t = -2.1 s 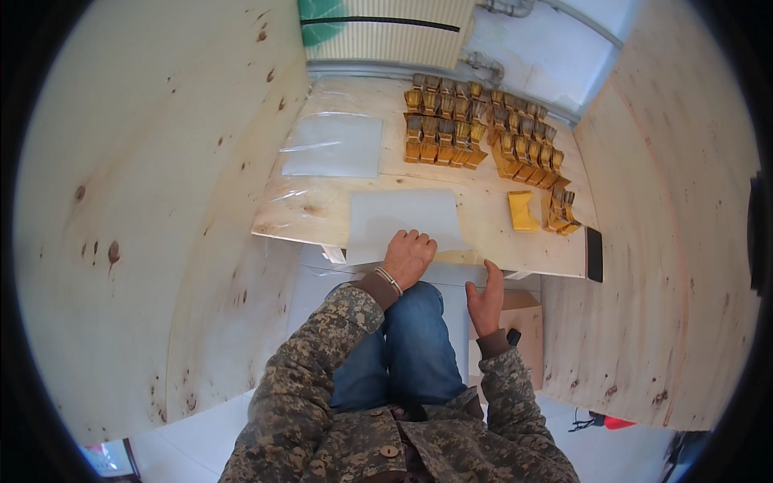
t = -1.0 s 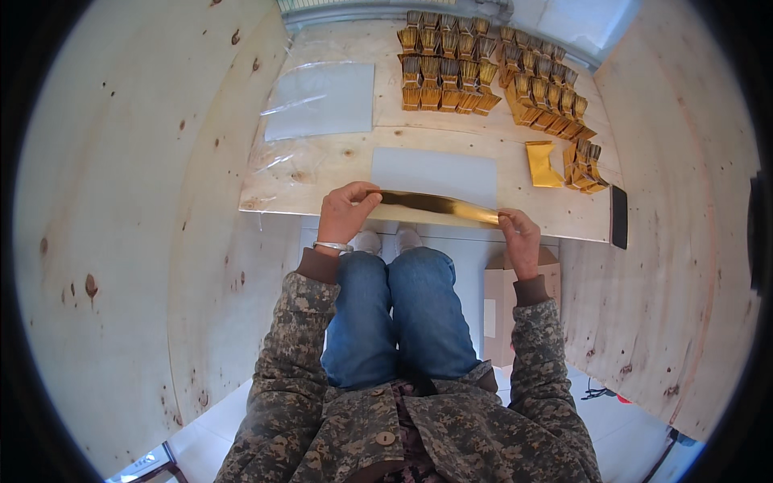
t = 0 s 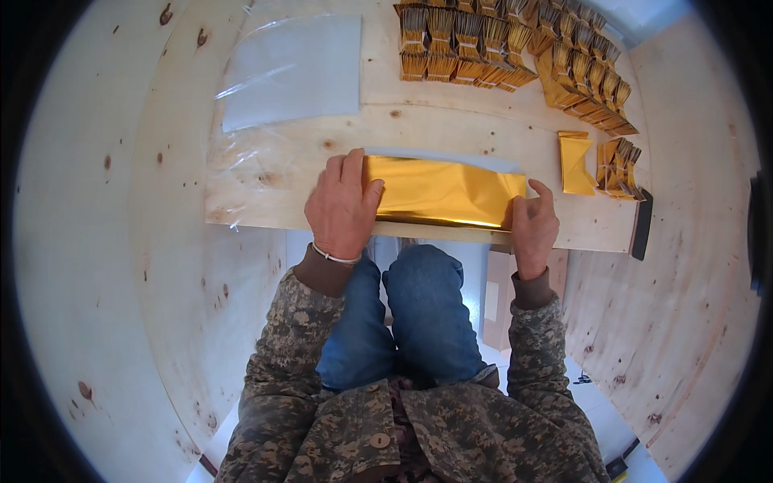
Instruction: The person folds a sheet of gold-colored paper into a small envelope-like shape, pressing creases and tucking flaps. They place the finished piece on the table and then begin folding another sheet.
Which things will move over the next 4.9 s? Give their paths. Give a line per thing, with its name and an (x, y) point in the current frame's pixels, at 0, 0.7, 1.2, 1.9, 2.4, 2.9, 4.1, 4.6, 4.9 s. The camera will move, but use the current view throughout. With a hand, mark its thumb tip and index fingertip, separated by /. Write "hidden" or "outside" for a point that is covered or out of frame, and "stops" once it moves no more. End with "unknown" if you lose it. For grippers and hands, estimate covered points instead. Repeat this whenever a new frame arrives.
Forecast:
left hand: (377, 184)/(365, 154) (446, 228)/(441, 187) (446, 222)/(443, 178) (462, 220)/(432, 178) (461, 221)/(430, 176) (457, 227)/(427, 177) (458, 227)/(423, 179) (459, 229)/(421, 174) unknown
right hand: (521, 199)/(531, 183) (521, 200)/(532, 188) (495, 198)/(502, 178) (492, 203)/(500, 176) (496, 202)/(502, 176) (489, 203)/(499, 177) stops

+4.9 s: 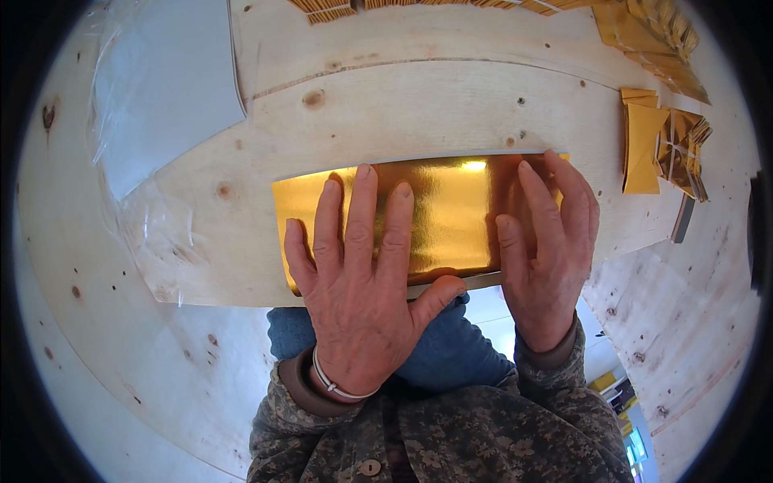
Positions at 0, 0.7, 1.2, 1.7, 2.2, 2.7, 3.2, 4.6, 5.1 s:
gold foil sheet with white backing: (426, 220) (427, 221) (431, 214) (429, 210) (429, 201) stops
right hand: (507, 220)/(525, 169) (507, 217)/(521, 169) (522, 211)/(528, 167) (526, 204)/(533, 162) (527, 204)/(536, 160) stops

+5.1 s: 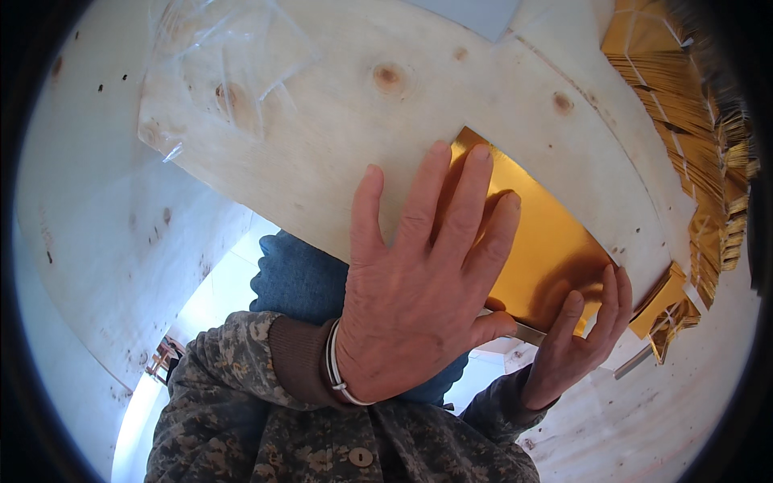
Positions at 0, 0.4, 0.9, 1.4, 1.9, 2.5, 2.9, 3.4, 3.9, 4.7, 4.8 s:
gold foil sheet with white backing: (525, 242) (525, 242) (525, 239) (525, 239) (518, 243) (526, 259) (531, 258) stops
left hand: (506, 322)/(498, 208) (498, 321)/(501, 204) (503, 322)/(498, 206) (507, 321)/(497, 208) (503, 317)/(492, 198) (474, 305)/(478, 184) (477, 307)/(483, 183) unknown

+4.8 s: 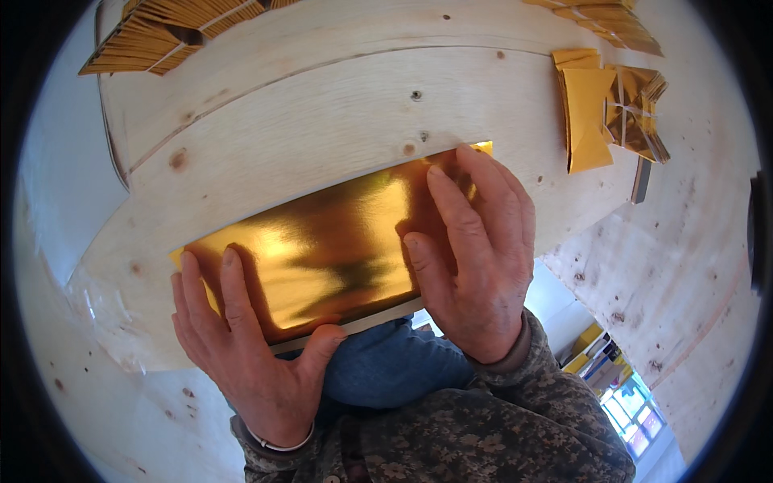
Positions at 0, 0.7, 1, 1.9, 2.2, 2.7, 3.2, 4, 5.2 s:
gold foil sheet with white backing: (336, 249) (337, 254) (339, 245) (334, 237) (335, 232) (335, 231) (334, 232) (336, 228) (330, 238)
left hand: (347, 325)/(228, 255) (358, 319)/(238, 253) (358, 311)/(247, 250) (358, 316)/(245, 249) (360, 316)/(247, 250) (362, 317)/(248, 249) (362, 317)/(250, 249) (363, 320)/(251, 256) (358, 325)/(247, 255)
right hand: (417, 238)/(435, 174) (432, 228)/(446, 173) (440, 219)/(448, 167) (447, 208)/(458, 157) stops

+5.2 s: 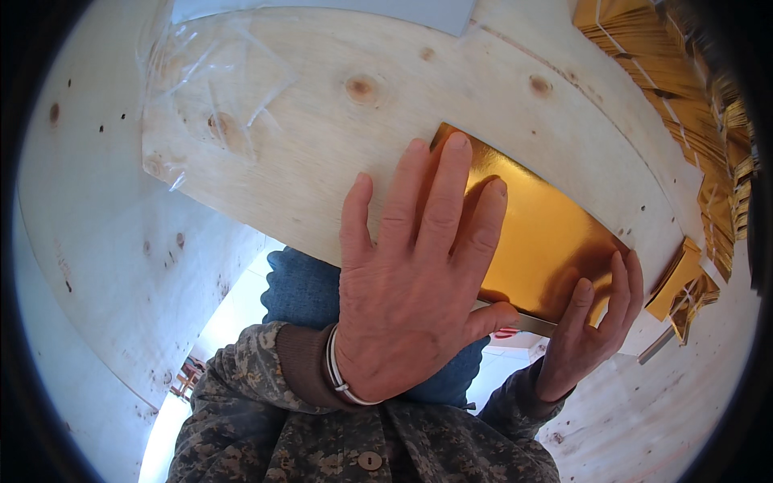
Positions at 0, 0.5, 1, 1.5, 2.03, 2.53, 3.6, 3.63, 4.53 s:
left hand: (504, 313)/(485, 194) (497, 314)/(481, 193) (498, 312)/(482, 192) (504, 308)/(477, 192) (506, 306)/(475, 191) (516, 301)/(478, 184) (506, 303)/(480, 186) (507, 303)/(480, 186) (519, 311)/(477, 184)

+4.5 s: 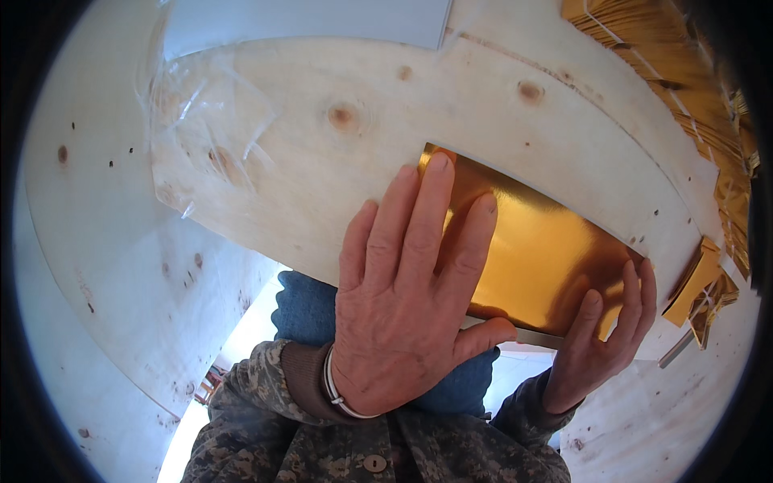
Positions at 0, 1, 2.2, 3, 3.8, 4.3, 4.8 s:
left hand: (521, 329)/(473, 201) (507, 328)/(474, 200) (517, 331)/(472, 202) (514, 326)/(468, 194) (412, 208)/(401, 170) (411, 200)/(404, 189) (412, 201)/(406, 186)

